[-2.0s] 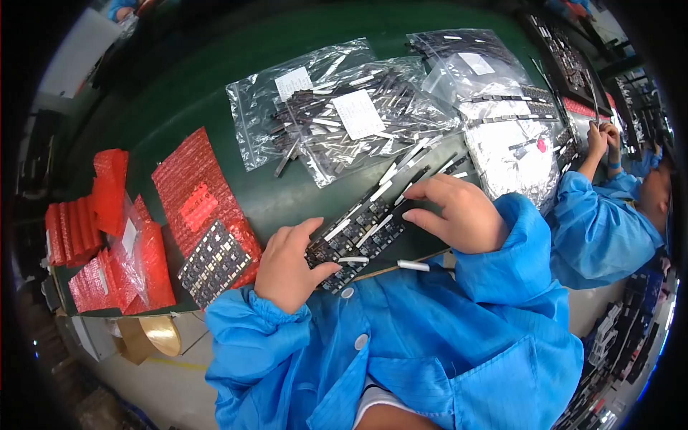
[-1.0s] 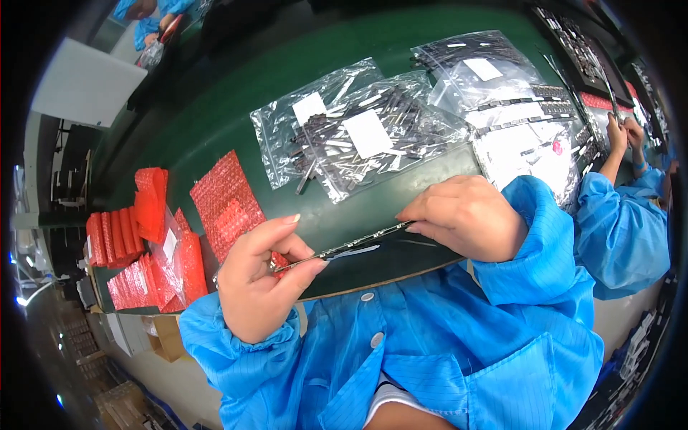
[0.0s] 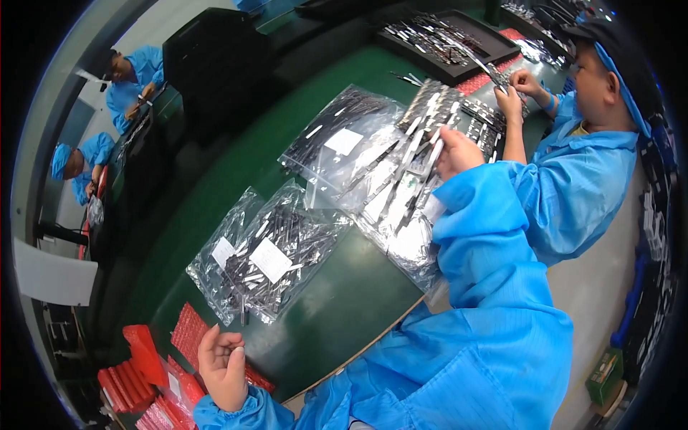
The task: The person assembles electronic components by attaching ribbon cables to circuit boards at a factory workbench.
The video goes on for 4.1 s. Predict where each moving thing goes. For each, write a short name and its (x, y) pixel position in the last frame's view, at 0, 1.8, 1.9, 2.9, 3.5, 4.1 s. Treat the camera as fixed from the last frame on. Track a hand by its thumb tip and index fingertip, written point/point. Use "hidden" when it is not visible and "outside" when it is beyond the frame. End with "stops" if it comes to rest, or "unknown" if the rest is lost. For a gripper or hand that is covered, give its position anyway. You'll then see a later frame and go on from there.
black circuit board panel: hidden (241, 386) (242, 387) (280, 346) (302, 333) (302, 332)
left hand: (239, 351)/(214, 323) (247, 408)/(228, 405) (246, 407)/(228, 405) (254, 413)/(238, 407) (319, 380)/(304, 365) (311, 368)/(299, 355)
right hand: (441, 124)/(434, 129) (266, 376)/(276, 368) (265, 375)/(274, 367) (296, 332)/(302, 329) (348, 302)/(353, 296) (351, 322)/(322, 302)

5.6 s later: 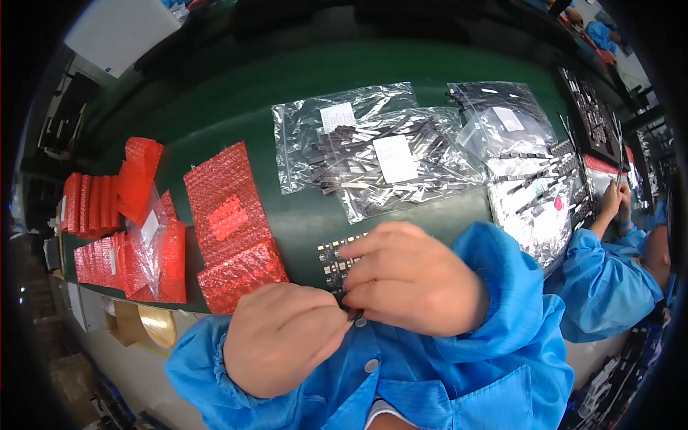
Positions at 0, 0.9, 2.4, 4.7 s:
black circuit board panel: (360, 258) (349, 267) (350, 269) hidden
thin black and silver ribbon cable: (355, 314) (396, 240) (387, 247) hidden
left hand: (338, 333)/(336, 318) (394, 282)/(391, 251) (377, 256)/(374, 245) unknown
right hand: (370, 314)/(363, 295) (404, 240)/(407, 234) (400, 256)/(397, 240) (401, 241)/(410, 239)

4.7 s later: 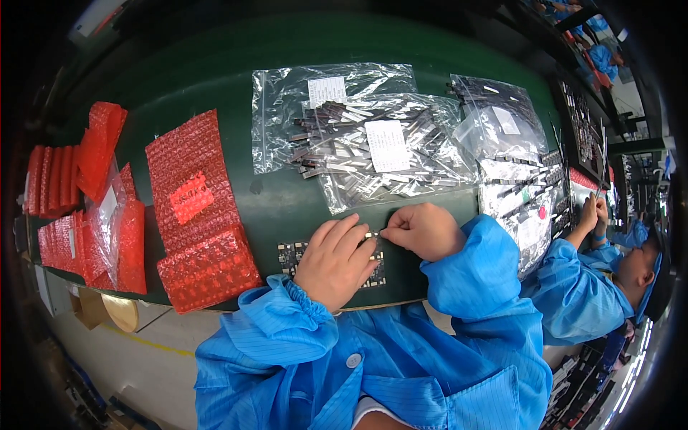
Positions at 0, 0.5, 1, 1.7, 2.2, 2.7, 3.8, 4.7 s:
right hand: (384, 233)/(393, 232) (384, 233)/(393, 232) (385, 233)/(392, 231) (384, 233)/(393, 231) (386, 232)/(394, 233) (384, 234)/(390, 233) (384, 235)/(392, 230) (387, 212)/(385, 186)

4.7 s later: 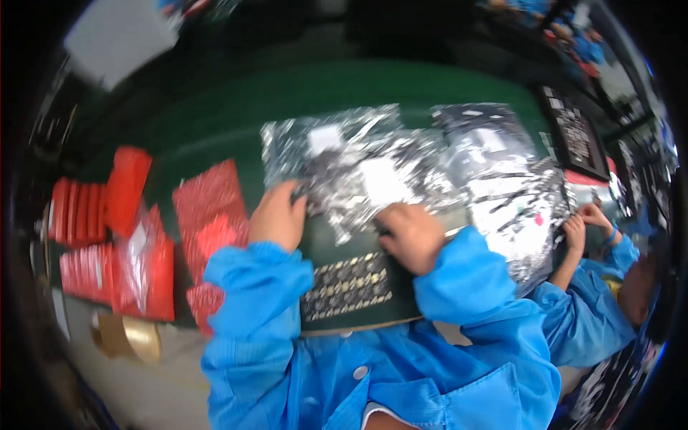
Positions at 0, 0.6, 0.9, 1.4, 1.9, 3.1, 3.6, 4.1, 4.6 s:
black circuit board panel: (345, 287) (345, 287) (345, 287) (345, 287) (345, 287) (339, 284) (333, 280) stops
thin black and silver ribbon cable: hidden (300, 185) (293, 195) (367, 269) (360, 274) (386, 275) (383, 274) stops
left hand: (300, 199)/(292, 185) (292, 202)/(287, 181) (242, 221)/(242, 196) (349, 299)/(348, 266) (339, 278)/(340, 256) (367, 295)/(369, 276) (369, 296)/(375, 282) stops
right hand: (385, 241)/(381, 218) (378, 226)/(376, 206) (377, 226)/(377, 208) (388, 292)/(385, 267) (373, 277)/(371, 268) (391, 274)/(396, 270) (387, 274)/(393, 273) (386, 272)/(390, 266) (386, 272)/(391, 266)

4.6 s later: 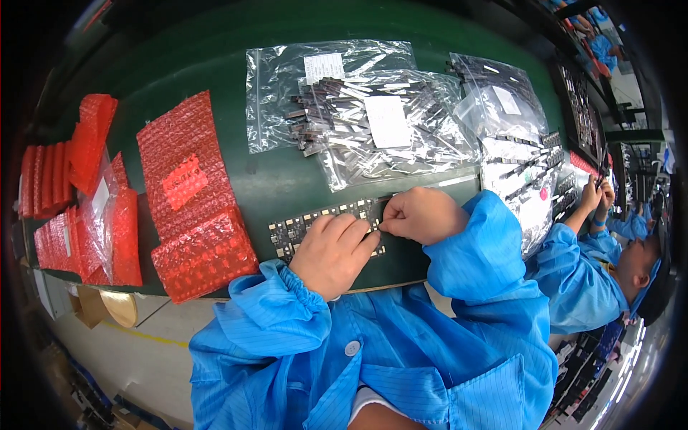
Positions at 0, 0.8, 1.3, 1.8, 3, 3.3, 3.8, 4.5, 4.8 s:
thin black and silver ribbon cable: (380, 226) (419, 217) stops
thin black and silver ribbon cable: hidden hidden (282, 208) (360, 301) (381, 235) (379, 234) (369, 238) stops
left hand: (365, 253)/(374, 235) (308, 158)/(301, 138) (234, 234)/(227, 220) (340, 303)/(337, 292) (354, 266)/(358, 247) (354, 265)/(358, 247) unknown
right hand: (385, 227)/(390, 221) (398, 221)/(401, 206) (420, 215)/(422, 200) (373, 287)/(362, 264) (387, 233)/(388, 232) (383, 231)/(384, 231) (375, 238)/(381, 232) stops

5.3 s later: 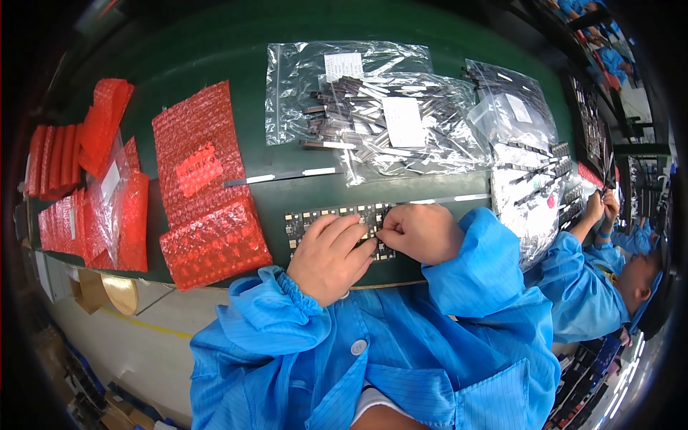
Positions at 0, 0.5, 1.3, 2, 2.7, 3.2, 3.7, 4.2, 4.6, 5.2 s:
thin black and silver ribbon cable: (378, 233) (377, 235) (408, 213) (471, 224) (471, 224) hidden hidden hidden hidden hidden
thin black and silver ribbon cable: (286, 175) (286, 175) (286, 175) (361, 238) (384, 236) (390, 225) (375, 207) stops
left hand: (365, 261)/(372, 243) (365, 262)/(371, 244) (267, 206)/(270, 184) (293, 291)/(298, 275) (321, 284)/(322, 255) (353, 248)/(350, 218) (362, 237)/(363, 216) (361, 237)/(368, 214) stops
right hand: (383, 235)/(391, 231) (382, 236)/(389, 231) (413, 223)/(416, 207) (383, 253)/(366, 239) (407, 201)/(387, 196) (395, 239)/(387, 210) (379, 208)/(386, 203) stops

